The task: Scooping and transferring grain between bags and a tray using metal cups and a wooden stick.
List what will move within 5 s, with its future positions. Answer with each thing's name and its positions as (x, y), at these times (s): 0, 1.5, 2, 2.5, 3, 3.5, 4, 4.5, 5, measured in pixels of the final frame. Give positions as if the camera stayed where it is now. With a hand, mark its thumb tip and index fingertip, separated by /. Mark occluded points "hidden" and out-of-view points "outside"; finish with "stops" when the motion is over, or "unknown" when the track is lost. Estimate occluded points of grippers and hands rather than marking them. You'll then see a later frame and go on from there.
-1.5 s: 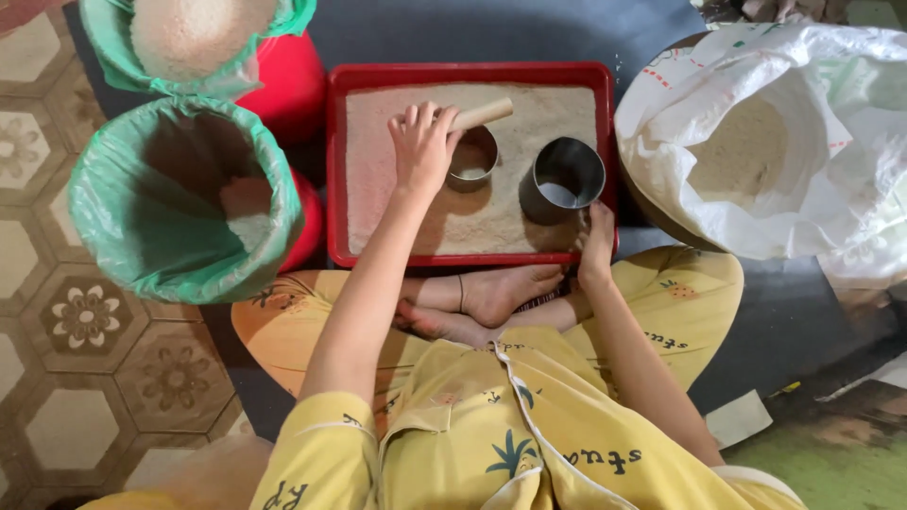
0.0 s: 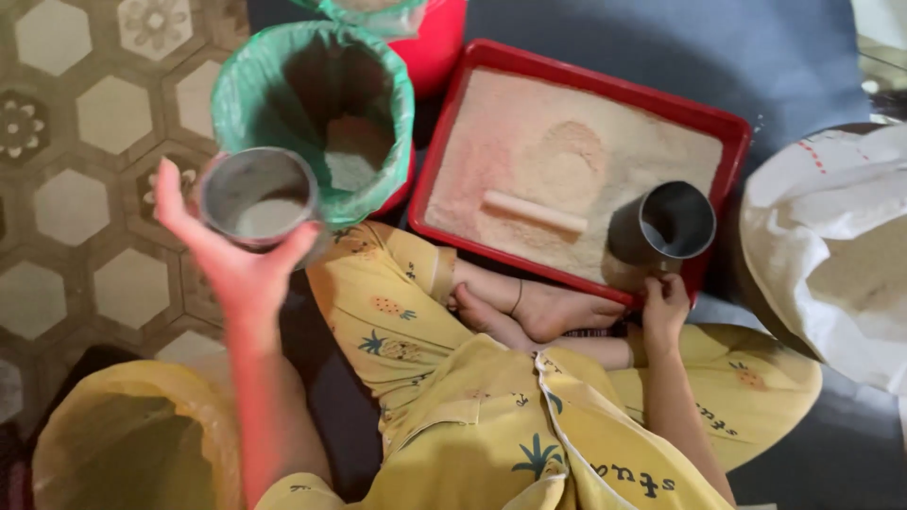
small shiny steel cup: (261, 203) (518, 94) (558, 155) (518, 144) (580, 170) (582, 136) (593, 166) stops
large dark metal cup: (662, 225) (662, 225) (655, 203) (675, 187) (653, 189) (660, 219) (691, 156) (683, 122) (657, 216)
left hand: (333, 222)/(177, 164) (527, 132)/(499, 35) (565, 159)/(549, 160) (534, 144)/(521, 150) (582, 160)/(568, 154) (597, 158)/(591, 156) (592, 196)/(593, 173) (542, 220)/(547, 199) (547, 209)/(549, 190)
right hand: (649, 277)/(653, 275) (695, 248)/(688, 240) (670, 188)/(692, 202) (625, 194)/(687, 166) (629, 194)/(684, 181) (661, 222)/(707, 219) (640, 192)/(703, 147) (639, 171)/(677, 122) (678, 218)/(691, 230)

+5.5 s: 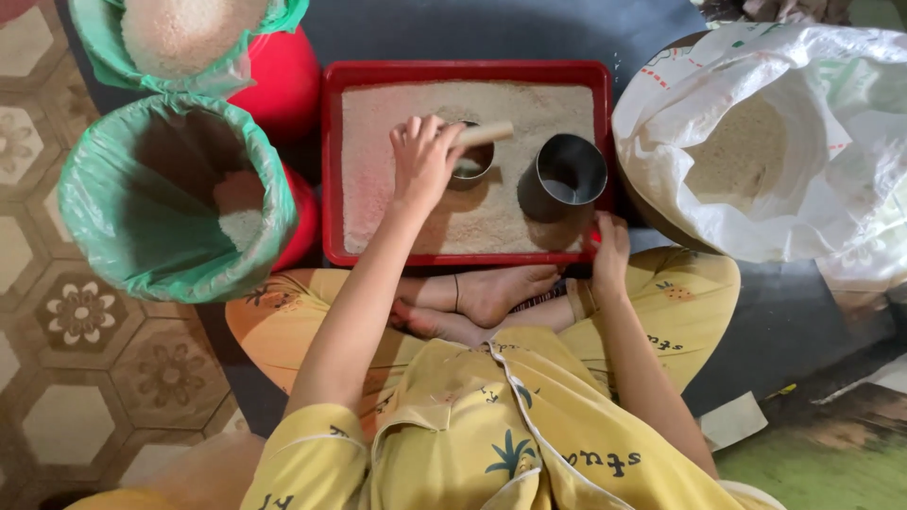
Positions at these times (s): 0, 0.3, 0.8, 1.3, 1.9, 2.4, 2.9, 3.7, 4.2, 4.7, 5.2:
small shiny steel cup: (466, 153) (466, 153) (452, 151) (113, 314) (119, 287) (118, 246) (422, 127) (430, 149) (464, 157) (467, 144) (470, 149)
large dark metal cup: (561, 177) (561, 177) (561, 177) (561, 177) (561, 177) (561, 177) (561, 177) (559, 147) (537, 154) (558, 185) (551, 111)
short wooden stick: (468, 137) (469, 199) (445, 198) stops
left hand: (465, 145)/(464, 130) (468, 208)/(468, 180) (488, 166)/(429, 113) (178, 293)/(17, 280) (165, 301)/(104, 224) (157, 268)/(95, 193) (447, 148)/(389, 88) (443, 140)/(429, 139) (473, 149)/(458, 143) (489, 164)/(483, 162) (485, 172)/(475, 153)
right hand: (603, 208)/(601, 213) (599, 215)/(601, 219) (590, 225)/(593, 223) (585, 221)/(588, 220) (581, 225)/(582, 224) (580, 225)/(581, 222) (602, 190)/(600, 187) (525, 157)/(571, 122) (519, 161)/(562, 134) (559, 185)/(596, 170) (518, 152)/(557, 94)

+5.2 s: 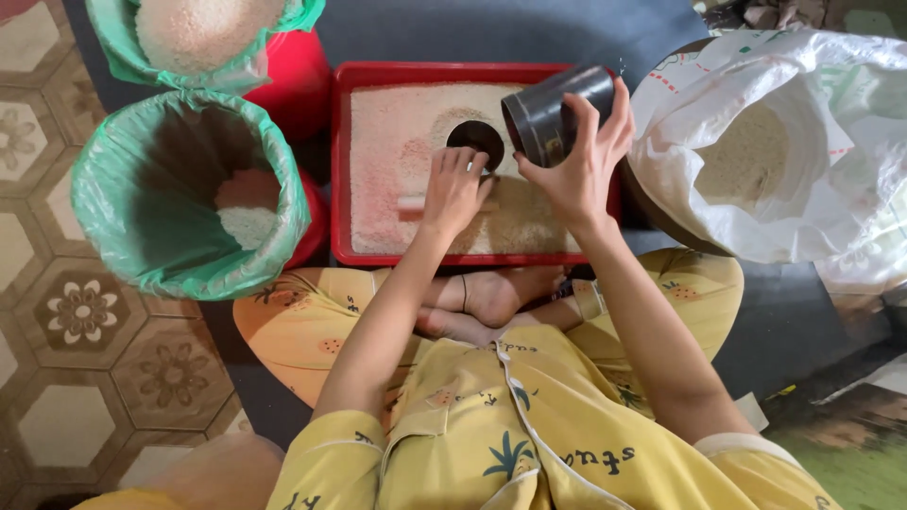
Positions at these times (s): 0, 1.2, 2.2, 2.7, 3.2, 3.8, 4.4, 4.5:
small shiny steel cup: (475, 150) (475, 150) (455, 139) (352, 181) (130, 325) (87, 255) (238, 176) (323, 140)
large dark metal cup: (560, 116) (571, 183) stops
short wooden stick: (446, 204) (477, 116) (467, 200) stops
left hand: (490, 176)/(481, 157) (477, 131)/(471, 112) (493, 155)/(429, 109) (404, 202)/(295, 156) (183, 306)/(80, 275) (142, 266)/(54, 208) (280, 191)/(202, 83) (361, 162)/(287, 61)
right hand: (525, 157)/(566, 99) (596, 182)/(607, 190) (585, 239)/(595, 234) (579, 240)/(590, 232) (579, 241)/(591, 234) (581, 246)/(589, 236) (593, 240)/(598, 232) (606, 228)/(602, 222)

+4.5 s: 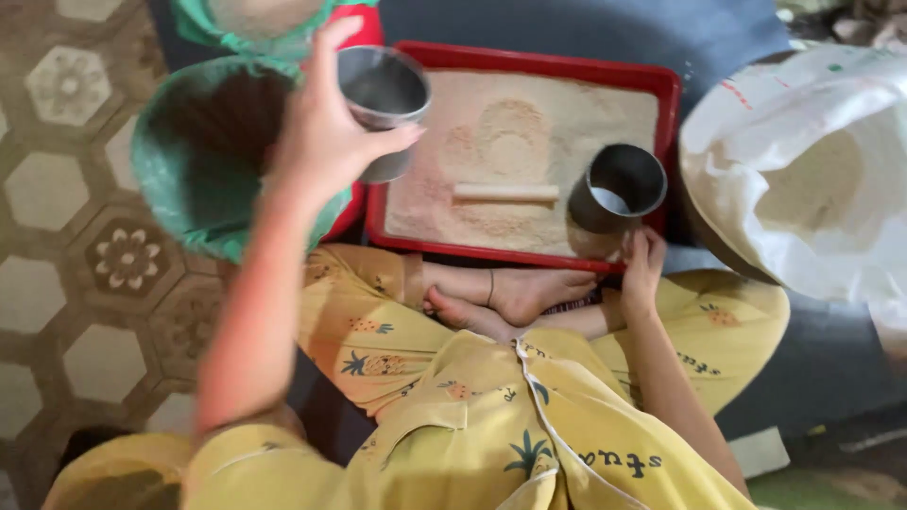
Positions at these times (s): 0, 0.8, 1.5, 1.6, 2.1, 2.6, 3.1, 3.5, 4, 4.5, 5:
small shiny steel cup: (381, 109) (490, 134) (506, 126) (510, 121) (526, 152) (526, 152) (526, 152) (526, 152) (526, 152) (519, 145) (250, 237)
large dark metal cup: (618, 188) (594, 156) (595, 171) (602, 176) (612, 134) (607, 95) (614, 186) stops
short wooden stick: (506, 193) (506, 193) (506, 193) (506, 193) (506, 193) (507, 197) (490, 201) (515, 124) (511, 207) (493, 197) (493, 197)
left hand: (412, 137)/(356, 28) (491, 128)/(473, 122) (525, 128)/(513, 125) (532, 133)/(523, 125) (537, 185)/(534, 164) (508, 201)/(508, 186) (494, 211)/(490, 190) (517, 134)/(512, 115) (513, 214)/(516, 192) (547, 166)/(503, 109) (298, 250)/(161, 207)
right hand: (641, 236)/(637, 231) (578, 155)/(627, 131) (587, 178)/(632, 160) (597, 181)/(643, 167) (563, 176)/(622, 128) (571, 149)/(592, 105) (578, 200)/(637, 180) (638, 186)/(645, 193) (648, 193)/(652, 203) (627, 241)/(631, 237) (626, 242)/(631, 237)

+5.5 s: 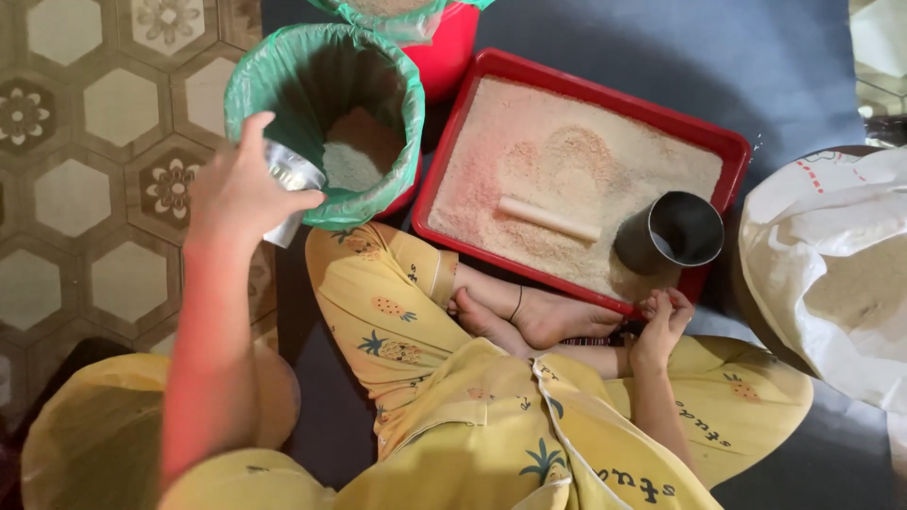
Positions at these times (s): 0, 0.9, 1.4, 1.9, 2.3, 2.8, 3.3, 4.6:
small shiny steel cup: (283, 191) (309, 131) (576, 153) (556, 160) (563, 183) (578, 143) (587, 181) (588, 177)
large dark metal cup: (669, 234) (669, 234) (664, 231) (652, 203) (655, 202) (658, 228) (680, 212) (666, 211)
short wooden stick: (550, 220) (550, 220) (550, 220) (550, 220) (550, 220) (550, 220) (550, 220) (566, 178)
left hand: (314, 202)/(267, 119) (342, 145)/(302, 39) (597, 164)/(548, 109) (562, 162)/(552, 159) (583, 186)/(571, 181) (591, 149)/(581, 149) (599, 214)/(597, 204) (561, 190)/(562, 168)
right hand: (664, 297)/(670, 292) (667, 297)/(669, 291) (681, 232)/(697, 241) (640, 204)/(692, 197) (611, 216)/(673, 188) (660, 236)/(701, 236) (636, 229)/(719, 213) (663, 230)/(717, 231)

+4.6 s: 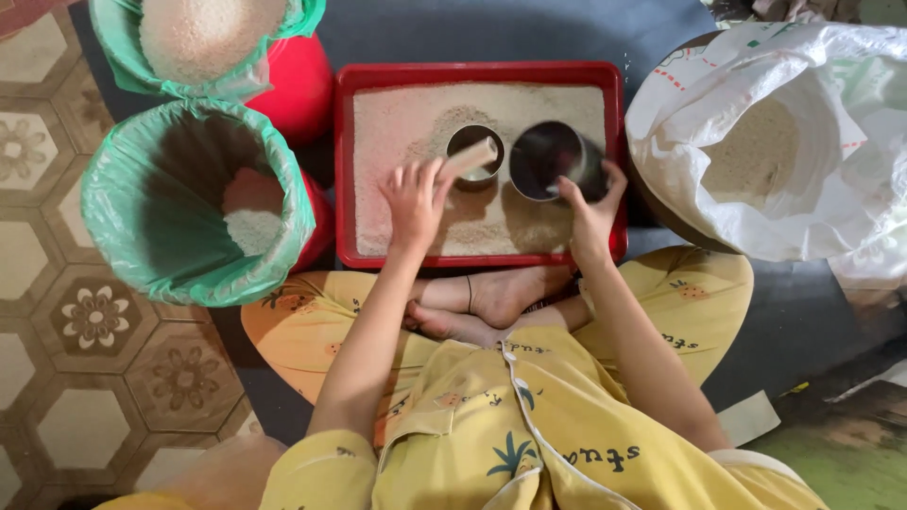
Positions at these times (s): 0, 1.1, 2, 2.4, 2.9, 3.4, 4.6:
small shiny steel cup: (475, 157) (465, 145) (101, 352) (152, 292) (167, 253) (427, 142) (471, 179)
large dark metal cup: (557, 162) (574, 179) (574, 179) (574, 179) (574, 179) (575, 184) (537, 159)
short wooden stick: (458, 164) (464, 204) stops
left hand: (456, 179)/(447, 159) (495, 166)/(441, 119) (147, 340)/(27, 321) (192, 314)/(114, 247) (204, 285)/(149, 202) (458, 150)/(379, 104) (494, 181)/(482, 179)
right hand: (561, 181)/(610, 162) (589, 215)/(600, 205) (594, 220)/(597, 210) (592, 220)/(598, 210) (592, 214)/(610, 210) (608, 182)/(619, 182) (512, 179)/(542, 148)

